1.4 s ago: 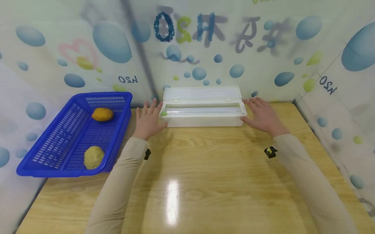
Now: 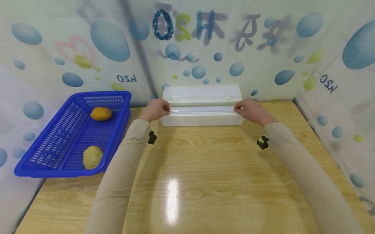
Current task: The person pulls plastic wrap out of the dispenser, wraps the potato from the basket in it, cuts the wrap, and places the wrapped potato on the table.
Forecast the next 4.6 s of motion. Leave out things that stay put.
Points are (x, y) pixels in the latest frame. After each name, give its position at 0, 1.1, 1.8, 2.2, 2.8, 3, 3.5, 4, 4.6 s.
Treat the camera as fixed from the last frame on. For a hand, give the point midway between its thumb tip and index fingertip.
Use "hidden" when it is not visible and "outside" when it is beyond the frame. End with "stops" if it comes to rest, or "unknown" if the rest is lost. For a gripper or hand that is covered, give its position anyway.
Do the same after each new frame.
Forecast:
clear plastic wrap sheet: (203, 111) (201, 109) (201, 106) (201, 103) (201, 100) (201, 99) (203, 92) (202, 86) (202, 78)
left hand: (165, 113) (165, 107) (164, 102) (164, 98) (161, 92) (160, 88) (158, 76) (153, 62) (148, 45)
right hand: (232, 111) (231, 110) (230, 100) (231, 97) (233, 89) (235, 85) (240, 74) (244, 60) (250, 41)

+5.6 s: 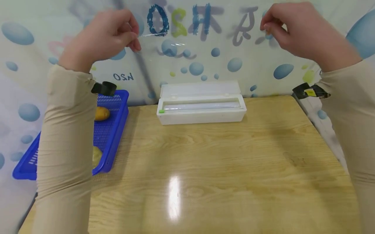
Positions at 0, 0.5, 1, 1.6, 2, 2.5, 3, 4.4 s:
clear plastic wrap sheet: (202, 69) (203, 90) (205, 117) (206, 146) (206, 150) stops
left hand: (133, 34) (131, 74) (140, 124) (158, 180) (167, 192) (167, 195) (166, 194) (150, 159)
right hand: (262, 27) (272, 74) (273, 120) (261, 176) (245, 189) stops

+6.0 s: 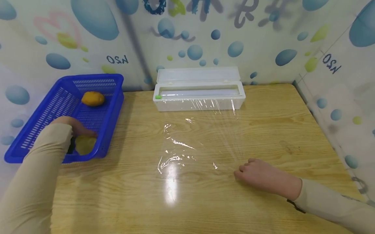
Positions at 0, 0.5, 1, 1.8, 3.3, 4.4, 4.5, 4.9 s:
pale yellow potato: hidden hidden hidden (161, 127) (208, 146) (202, 143) stops
right hand: (239, 176) (238, 176) (240, 172) (240, 171) (237, 172) (242, 160) (242, 158) (241, 153)

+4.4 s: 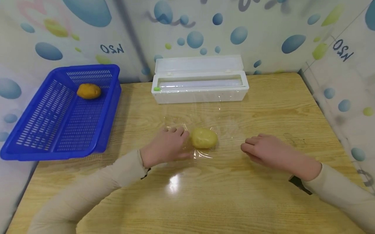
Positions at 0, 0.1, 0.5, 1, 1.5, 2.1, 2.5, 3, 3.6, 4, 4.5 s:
left hand: (186, 148) (184, 157) (168, 158) (154, 154) (155, 145) (155, 137) (157, 136) (158, 135) stops
right hand: (245, 154) (245, 152) (244, 147) (246, 143) (247, 135) (242, 131) (241, 130) (238, 129) (235, 130) (233, 130) (237, 130)

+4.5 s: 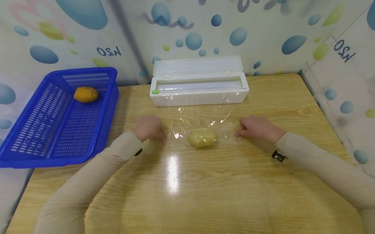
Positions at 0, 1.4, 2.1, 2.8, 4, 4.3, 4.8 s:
left hand: (158, 137) (181, 133) (186, 136) (189, 132) (192, 138) (194, 137) (196, 132)
right hand: (238, 133) (212, 134) (211, 134) (211, 130) (210, 137) stops

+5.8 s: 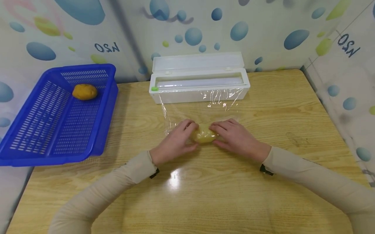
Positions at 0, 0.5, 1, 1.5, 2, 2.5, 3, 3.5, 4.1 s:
pale yellow potato: (204, 134) (204, 130) (204, 125) (202, 119) (201, 115) (201, 114) (202, 112) stops
clear plastic wrap sheet: (202, 119) (203, 117) (202, 114) (201, 112) (200, 111) (200, 111) (201, 110) (199, 108) (197, 110)
left hand: (195, 137) (194, 132) (194, 126) (194, 120) (191, 115) (191, 113) (190, 111) (188, 111) (169, 99)
right hand: (208, 136) (207, 132) (206, 123) (205, 114) (205, 108) (206, 108) (207, 110) (209, 108) (211, 103)

